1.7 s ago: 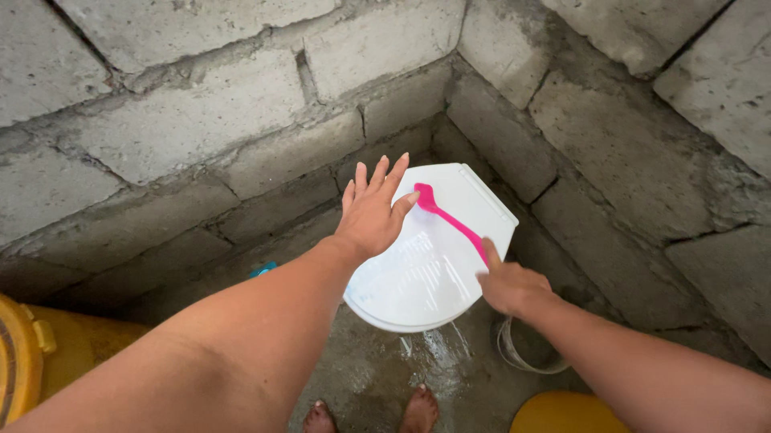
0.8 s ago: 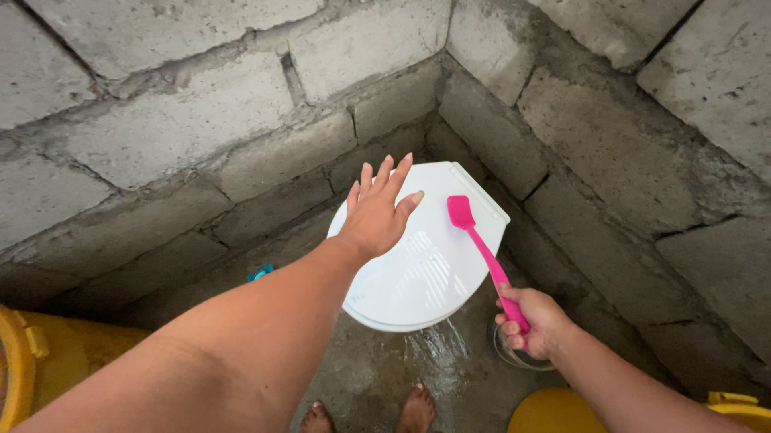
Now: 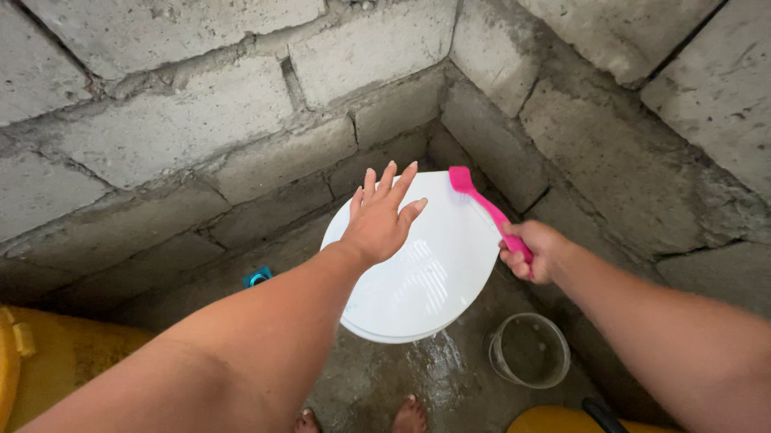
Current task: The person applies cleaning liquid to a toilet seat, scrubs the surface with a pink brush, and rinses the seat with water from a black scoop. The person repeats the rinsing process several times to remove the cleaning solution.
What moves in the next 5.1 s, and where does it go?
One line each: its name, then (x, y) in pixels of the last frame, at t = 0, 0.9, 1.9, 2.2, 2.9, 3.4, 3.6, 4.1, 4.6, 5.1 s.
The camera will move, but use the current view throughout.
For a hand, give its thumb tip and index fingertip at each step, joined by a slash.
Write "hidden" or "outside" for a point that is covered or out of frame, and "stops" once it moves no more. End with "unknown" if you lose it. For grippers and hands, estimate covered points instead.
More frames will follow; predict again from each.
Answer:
pink scrub brush: (494, 213) (505, 213) (539, 202) (540, 202) (531, 200) (564, 247) (561, 253) (520, 233) (527, 283) (509, 316)
left hand: (421, 203)/(412, 167) (438, 196)/(430, 160) (436, 193)/(428, 158) (424, 190)/(416, 156) (431, 193)/(424, 159) (451, 189)/(446, 152) (446, 190)/(443, 152) (433, 206)/(430, 168) (421, 211)/(420, 170) (408, 220)/(409, 178)
right hand: (506, 230)/(506, 247) (516, 227)/(516, 245) (564, 211)/(564, 229) (566, 210)/(565, 228) (551, 207)/(555, 224) (586, 265)/(591, 283) (588, 275)/(585, 293) (535, 251)/(540, 267) (544, 310)/(546, 332) (527, 345)/(527, 370)

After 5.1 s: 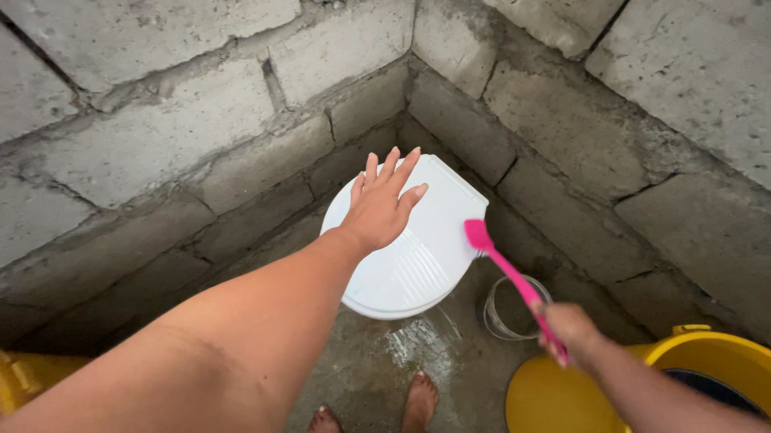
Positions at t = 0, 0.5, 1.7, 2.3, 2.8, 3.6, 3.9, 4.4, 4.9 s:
pink scrub brush: (514, 278) (504, 307) (495, 331) (501, 331) (494, 311) (467, 338) (489, 288) (470, 284) (462, 292)
left hand: (421, 190)/(417, 153) (416, 199)/(412, 160) (406, 208)/(402, 169) (412, 205)/(408, 165) (419, 208)/(411, 164) (408, 218)/(391, 168) (404, 221)/(387, 170) (393, 216)/(375, 167) (385, 209)/(364, 162)
right hand: (535, 301)/(537, 325) (528, 341)/(526, 355) (513, 367)/(510, 379) (520, 366)/(517, 380) (510, 343)/(509, 363) (487, 370)/(486, 383) (499, 311)/(500, 335) (484, 308)/(486, 326) (486, 327)/(490, 331)

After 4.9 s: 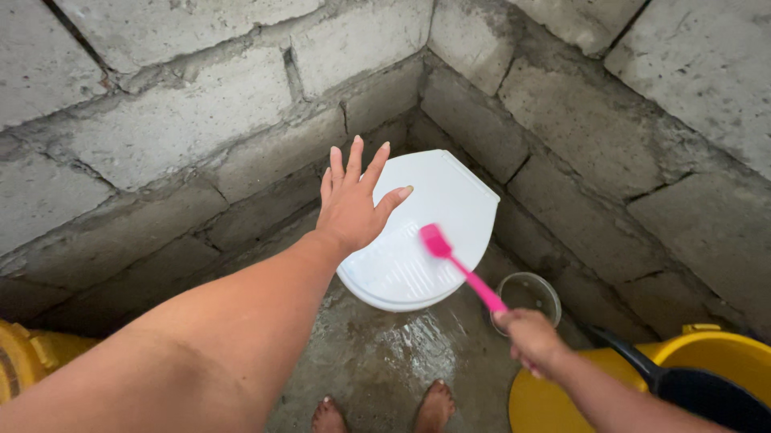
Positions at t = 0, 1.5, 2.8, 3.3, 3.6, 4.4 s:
pink scrub brush: (475, 281) (426, 234) (437, 230) (431, 208) (445, 195) (397, 215)
left hand: (407, 194)/(386, 148) (368, 193)/(342, 150) (364, 192)/(336, 154) (364, 191)/(336, 154) (366, 191)/(337, 154) (352, 213)/(323, 173)
right hand: (499, 315)/(502, 320) (441, 250)/(447, 266) (457, 252)/(462, 263) (448, 228)/(452, 239) (458, 213)/(464, 229) (415, 233)/(422, 244)

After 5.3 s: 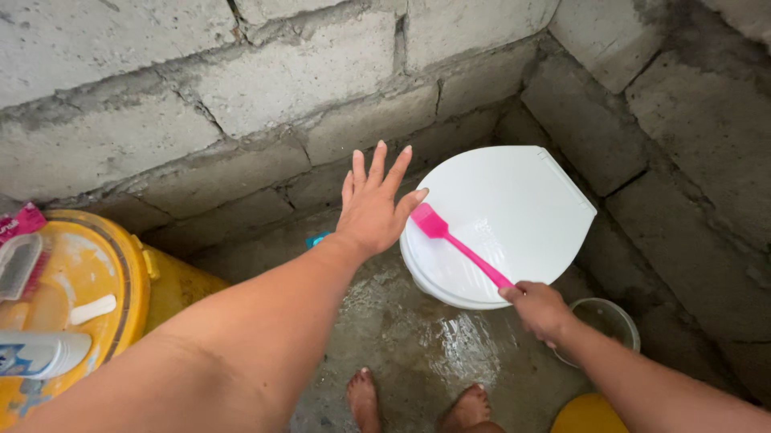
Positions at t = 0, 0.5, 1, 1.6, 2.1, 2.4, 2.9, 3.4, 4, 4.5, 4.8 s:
pink scrub brush: (478, 261) (479, 286) (482, 299) (510, 309) (489, 324) (492, 311) (532, 317) (549, 336) (561, 334) (591, 335) (555, 334)
left hand: (423, 197)/(407, 151) (426, 202)/(413, 155) (433, 209)/(422, 162) (443, 222)/(435, 173) (459, 226)/(452, 176) (471, 230)/(466, 181) (482, 235)/(480, 184) (492, 238)/(491, 187) (500, 240)/(498, 189) (524, 233)/(522, 182) (541, 226)/(539, 177)
right hand: (502, 285)/(505, 294) (506, 315)/(512, 316) (506, 331)/(512, 331) (529, 348)/(535, 349) (515, 370)/(521, 371) (511, 352)/(516, 356) (542, 358)/(544, 364) (566, 389)/(564, 392) (576, 383)/(573, 386) (608, 387)/(610, 395) (578, 386)/(574, 392)

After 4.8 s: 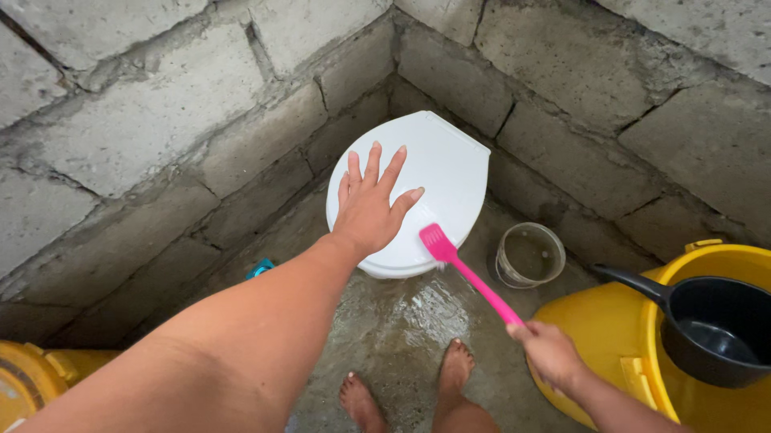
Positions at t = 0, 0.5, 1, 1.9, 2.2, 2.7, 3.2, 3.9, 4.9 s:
pink scrub brush: (481, 286) (507, 254) (519, 241) (522, 272) (520, 234) (526, 242) (518, 229) (451, 261) (482, 277)
left hand: (418, 195)/(402, 151) (424, 186)/(407, 143) (430, 177)/(412, 136) (451, 161)/(434, 122) (457, 162)/(439, 121) (457, 161)/(439, 120) (433, 166)/(415, 127) (417, 174)/(396, 133) (394, 181)/(373, 142)
right hand: (511, 324)/(513, 331) (532, 290)/(536, 294) (539, 269)/(541, 281) (552, 307)/(551, 319) (543, 265)/(540, 274) (550, 275)/(548, 289) (537, 253)/(539, 273) (481, 285)/(487, 294) (517, 296)/(523, 293)

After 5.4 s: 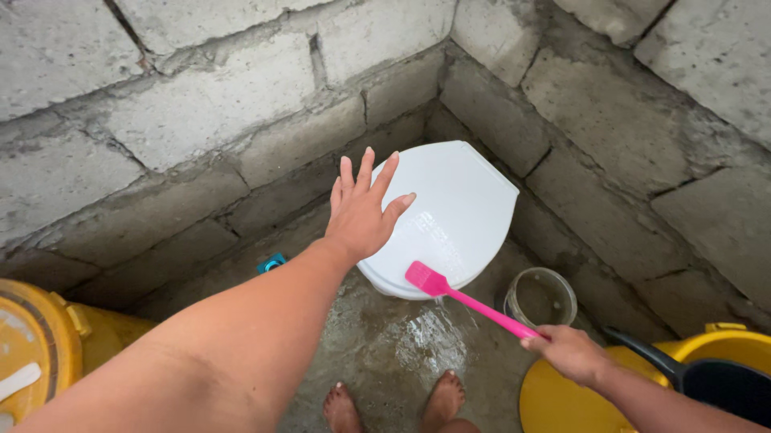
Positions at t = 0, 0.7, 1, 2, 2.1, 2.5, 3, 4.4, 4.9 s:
pink scrub brush: (485, 310) (512, 255) (511, 261) (587, 303) (587, 306) (576, 300) (552, 304) stops
black water scoop: (725, 391) (725, 391) (725, 391) (725, 391) (725, 391) (725, 391) (725, 391) outside outside
left hand: (410, 199)/(395, 156) (423, 202)/(408, 160) (447, 206)/(434, 161) (534, 232)/(525, 187) (536, 231)/(528, 188) (536, 232)/(532, 195) (538, 233)/(535, 199) (661, 288)/(664, 242) (726, 329)/(734, 280)
right hand: (525, 339)/(531, 335) (525, 285)/(529, 290) (519, 288)/(521, 305) (580, 312)/(576, 317) (580, 312)/(576, 318) (572, 298)/(565, 303) (581, 289)/(582, 297) (719, 371)/(707, 369) outside

